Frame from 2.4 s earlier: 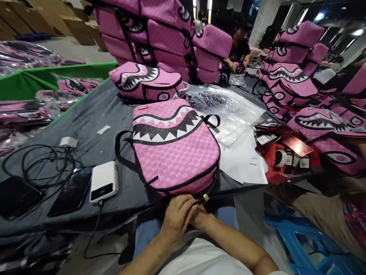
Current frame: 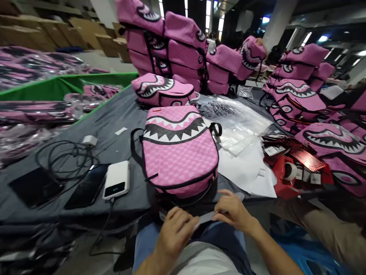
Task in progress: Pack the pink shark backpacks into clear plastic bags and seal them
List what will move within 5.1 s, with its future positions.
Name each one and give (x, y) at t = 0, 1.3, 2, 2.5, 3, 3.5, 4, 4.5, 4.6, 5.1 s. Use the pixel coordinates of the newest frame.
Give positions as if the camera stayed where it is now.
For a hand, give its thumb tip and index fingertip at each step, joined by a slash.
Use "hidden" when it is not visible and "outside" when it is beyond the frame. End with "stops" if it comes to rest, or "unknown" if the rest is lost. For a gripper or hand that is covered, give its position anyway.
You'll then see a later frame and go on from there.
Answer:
pink shark backpack: (178, 151) (178, 151) (179, 152) (179, 153) (167, 133) (172, 133) (174, 141) (177, 149) (178, 149) (181, 151)
thin white wrapping sheet: (206, 217) (199, 195) (197, 201) (195, 203) (166, 171) (173, 150) (182, 182) (181, 193) (188, 194) (192, 198)
left hand: (194, 222)/(200, 219) (185, 206)/(193, 204) (185, 206)/(188, 202) (187, 207)/(186, 206) (160, 178)/(147, 165) (157, 154)/(154, 156) (158, 185)/(164, 188) (166, 196)/(172, 193) (177, 204)/(179, 196) (175, 199)/(178, 201)
right hand: (209, 217)/(213, 215) (212, 176)/(213, 179) (208, 193)/(207, 193) (208, 195)/(206, 195) (199, 157)/(199, 150) (205, 137)/(197, 139) (203, 169)/(195, 174) (202, 180)/(194, 184) (205, 182)/(197, 186) (204, 186)/(203, 186)

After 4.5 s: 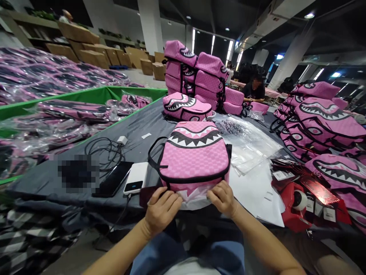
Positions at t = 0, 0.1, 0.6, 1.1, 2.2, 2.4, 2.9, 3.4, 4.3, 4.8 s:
thin white wrapping sheet: (194, 199) (199, 203) (201, 208) (202, 208) (212, 205) (211, 205) (215, 202) (214, 202) (201, 207) (220, 203)
left hand: (181, 200)/(186, 199) (188, 211)/(190, 204) (187, 205)/(188, 208) (191, 210)/(190, 212) (205, 207)/(205, 208) (211, 208)/(204, 219) (208, 212)/(203, 216) (210, 209)/(204, 210) (192, 207)/(201, 197) (221, 206)/(214, 219)
right hand: (212, 192)/(205, 194) (214, 195)/(206, 197) (211, 199)/(211, 199) (210, 200)/(213, 200) (218, 211)/(218, 203) (215, 196)/(217, 196) (225, 191)/(222, 198) (220, 195)/(219, 195) (208, 203)/(206, 198) (224, 210)/(223, 200)

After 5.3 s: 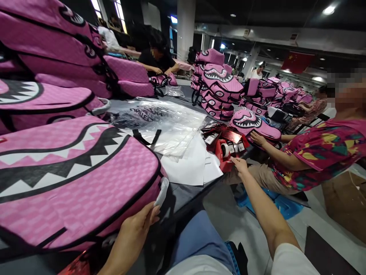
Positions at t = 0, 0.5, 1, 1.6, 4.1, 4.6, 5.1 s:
pink shark backpack: (77, 182) (72, 180) (88, 177) (87, 176) (33, 216) (8, 225) (7, 225)
thin white wrapping sheet: (162, 192) (159, 192) (159, 199) (162, 194) outside stops
thin white wrapping sheet: hidden hidden (212, 165) (212, 165) (211, 163) (209, 165) (185, 225)
left hand: (158, 208)/(161, 204) (161, 211)/(159, 202) (164, 211)/(161, 202) (156, 210)/(162, 199) (88, 263)/(48, 262) (72, 274)/outside (189, 213)/(186, 201)
right hand: (229, 154)/(229, 160) (220, 169)/(224, 176) (162, 206)/(166, 210) (152, 209)/(160, 204) (207, 170)/(210, 174) (210, 167)/(210, 170) (180, 209)/(183, 196)

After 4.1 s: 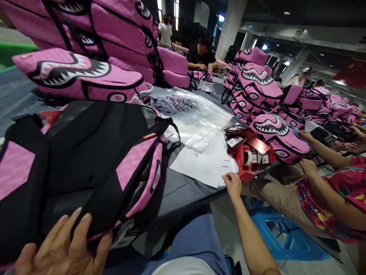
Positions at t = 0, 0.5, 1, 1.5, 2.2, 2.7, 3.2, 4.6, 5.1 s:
pink shark backpack: (83, 172) (66, 176) (65, 175) (65, 175) (65, 175) (62, 179) (67, 178) (50, 184) (58, 183)
thin white wrapping sheet: (230, 168) (228, 170) (198, 230) (175, 224) (163, 228) (144, 230) (110, 247) (147, 246) (153, 237)
left hand: (109, 227)/(83, 215) (96, 234)/(66, 229) (200, 215)/(199, 200) (195, 229)/(180, 195) (135, 234)/(132, 222) (133, 229)/(145, 226) (139, 232)/(135, 239) (120, 231)/(122, 227) (123, 227)/(125, 221)
right hand: (223, 174)/(225, 178) (227, 172)/(227, 175) (194, 209)/(198, 195) (179, 203)/(187, 207) (174, 205)/(173, 208) (144, 205)/(163, 206) (134, 220)/(144, 217) (114, 234)/(121, 236) (126, 233)/(127, 235)

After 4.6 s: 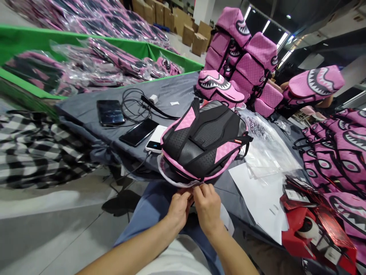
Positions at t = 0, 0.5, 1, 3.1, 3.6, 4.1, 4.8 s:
thin white wrapping sheet: (224, 216) (226, 215) (221, 212) hidden hidden (201, 204) (203, 200)
right hand: (197, 188)/(195, 191) (197, 193)/(196, 194) (204, 185)/(202, 186) (300, 236)/(293, 235) (310, 247)/(304, 251) (285, 238)/(285, 253) (208, 188)/(208, 192)

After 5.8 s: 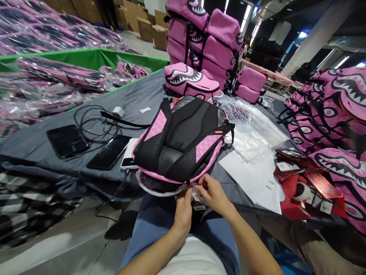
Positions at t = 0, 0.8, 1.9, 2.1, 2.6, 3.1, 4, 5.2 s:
pink shark backpack: (180, 142) (184, 141) (182, 142) (182, 142) (185, 148) (197, 161) (191, 154) (197, 146)
thin white wrapping sheet: (197, 196) (196, 197) (202, 197) (203, 197) (212, 200) hidden hidden hidden
left hand: (191, 186)/(194, 183) (192, 185)/(190, 179) (179, 194)/(178, 190) (178, 193)/(179, 192) (183, 202)/(185, 207) unknown
right hand: (197, 186)/(200, 188) (197, 187)/(195, 182) (184, 194)/(181, 192) (184, 192)/(180, 194) (193, 202)/(188, 199) (220, 199)/(213, 193) (177, 123)/(172, 114) (190, 96)/(192, 95)

